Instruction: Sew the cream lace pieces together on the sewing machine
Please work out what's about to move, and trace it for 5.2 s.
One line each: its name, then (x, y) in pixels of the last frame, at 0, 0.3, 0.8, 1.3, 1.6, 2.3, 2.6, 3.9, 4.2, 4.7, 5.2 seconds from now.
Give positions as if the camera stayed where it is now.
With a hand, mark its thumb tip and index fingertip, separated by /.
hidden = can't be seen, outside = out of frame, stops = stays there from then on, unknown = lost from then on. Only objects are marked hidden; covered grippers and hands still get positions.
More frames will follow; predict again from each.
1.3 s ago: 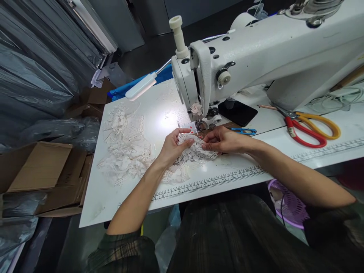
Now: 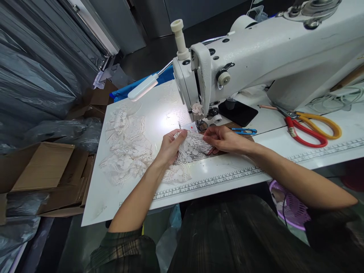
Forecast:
cream lace piece: (194, 146) (195, 148) (195, 150) (197, 151) (196, 152) (200, 158) (196, 158) (200, 162) (200, 158) (188, 150) (189, 152)
left hand: (191, 132)/(190, 133) (199, 142)/(196, 134) (198, 144)/(194, 138) (194, 147)/(190, 150) (198, 148)/(188, 149) (209, 150)/(207, 149) (206, 162)/(203, 161) (199, 154)/(198, 151) (197, 150)/(196, 149) (186, 137)/(186, 144) (192, 146)/(187, 137)
right hand: (201, 140)/(203, 141) (202, 138)/(202, 136) (201, 144)/(199, 143) (202, 143)/(199, 141) (200, 147)/(196, 147) (204, 134)/(207, 139) (215, 135)/(220, 139) (202, 126)/(208, 132) (191, 139)/(197, 143) (208, 154)/(210, 146) (192, 154)/(198, 154)

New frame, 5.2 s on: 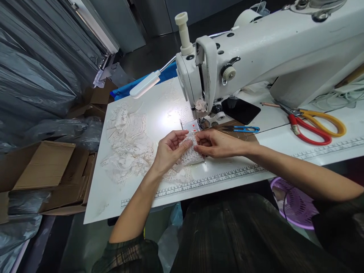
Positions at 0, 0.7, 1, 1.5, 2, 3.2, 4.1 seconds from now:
cream lace piece: (192, 150) (192, 148) (193, 149) (193, 154) (188, 154) (196, 160) (206, 172)
left hand: (195, 144)/(189, 135) (197, 143)/(186, 132) (195, 144)/(186, 130) (200, 155)/(198, 145) (188, 148)/(188, 151) (203, 149)/(200, 149) (211, 162)/(211, 162)
right hand: (194, 152)/(200, 152) (195, 148)/(200, 149) (195, 147)/(199, 148) (204, 126)/(209, 129) (245, 123)/(257, 136) (197, 157)/(204, 152) (208, 155)/(211, 158)

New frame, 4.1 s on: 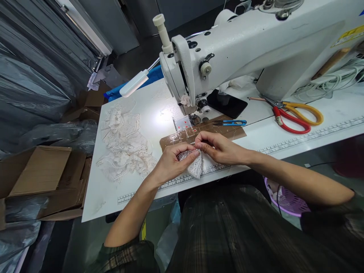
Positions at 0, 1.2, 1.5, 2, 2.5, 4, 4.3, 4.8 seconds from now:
cream lace piece: (195, 163) (190, 143) (186, 140) (185, 139) (183, 138) (186, 141) (185, 140) (184, 139)
left hand: (199, 153)/(199, 154) (185, 139)/(183, 132) (186, 138)/(188, 127) (187, 153)/(187, 154) (188, 151)/(189, 151) (195, 160)/(196, 149) (190, 155)/(194, 153) (191, 155)/(194, 153)
right hand: (196, 147)/(199, 150) (213, 165)/(205, 150) (227, 191)/(229, 194) (197, 134)/(190, 132) (198, 135)/(188, 132) (199, 134)/(190, 130) (200, 136)/(190, 132) (207, 130)/(195, 130)

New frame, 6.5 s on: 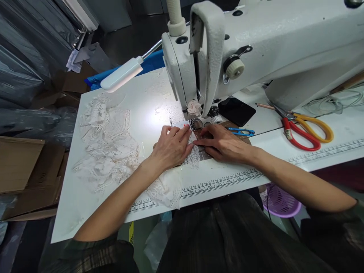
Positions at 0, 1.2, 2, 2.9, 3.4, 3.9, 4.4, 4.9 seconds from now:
cream lace piece: (189, 146) (188, 147) (189, 146) (183, 138) (183, 138) (186, 137) (187, 135) (186, 134)
left hand: (193, 145)/(191, 132) (192, 144)/(192, 132) (192, 137)/(193, 129) (205, 178)/(201, 162) (226, 224)/(219, 196) (193, 157)/(194, 151) (190, 143)/(190, 145) (194, 148)/(193, 148)
right hand: (205, 148)/(193, 145) (205, 146)/(193, 143) (204, 140)/(194, 135) (217, 163)/(208, 148) (246, 210)/(234, 188) (235, 179)/(233, 180) (199, 152)/(196, 141) (204, 136)/(195, 132)

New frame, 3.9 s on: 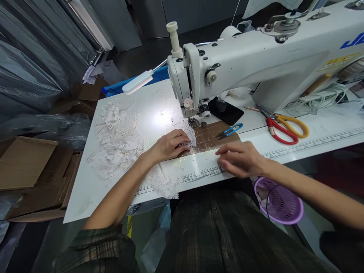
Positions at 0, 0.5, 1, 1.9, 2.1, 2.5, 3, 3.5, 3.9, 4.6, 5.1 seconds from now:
cream lace piece: (185, 133) (186, 131) (185, 131) (184, 127) (183, 126) (182, 125) (180, 123) (179, 120) (177, 119) (175, 116) (172, 111)
left hand: (190, 148)/(191, 143) (187, 136)/(187, 138) (191, 141)/(190, 142) (190, 147)/(192, 145) (189, 146)/(192, 144) (189, 144)/(192, 140) (190, 144)/(192, 136) (190, 143)/(191, 133) (191, 141)/(190, 130) (192, 140)/(189, 125) (186, 128)/(185, 120)
right hand: (223, 163)/(222, 165) (195, 144)/(193, 135) (199, 131)/(193, 129) (200, 137)/(192, 135) (199, 136)/(192, 135) (198, 135)/(192, 131) (199, 134)/(192, 131) (199, 134)/(193, 131) (198, 133)/(192, 130) (200, 117)/(203, 125) (205, 122)/(205, 121)

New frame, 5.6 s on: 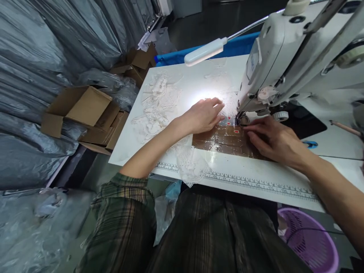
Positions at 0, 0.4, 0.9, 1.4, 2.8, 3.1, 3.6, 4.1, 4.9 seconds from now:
cream lace piece: (192, 163) (219, 179) (280, 228) (273, 185) (227, 160) (224, 164) (219, 161) (242, 165) (226, 147)
blue thread snips: (308, 145) (308, 145) (308, 145) (308, 145) (261, 146) (238, 141) (263, 141) (295, 148) (295, 148)
left hand: (224, 119)/(222, 115) (224, 177)/(215, 173) (271, 256)/(279, 210) (165, 112)/(169, 119) (233, 150)/(227, 129) (233, 153)/(232, 127) (221, 138)/(210, 113) (259, 198)/(282, 195) (226, 139)/(226, 122)
right hand: (250, 137)/(242, 133) (221, 164)/(218, 166) unknown

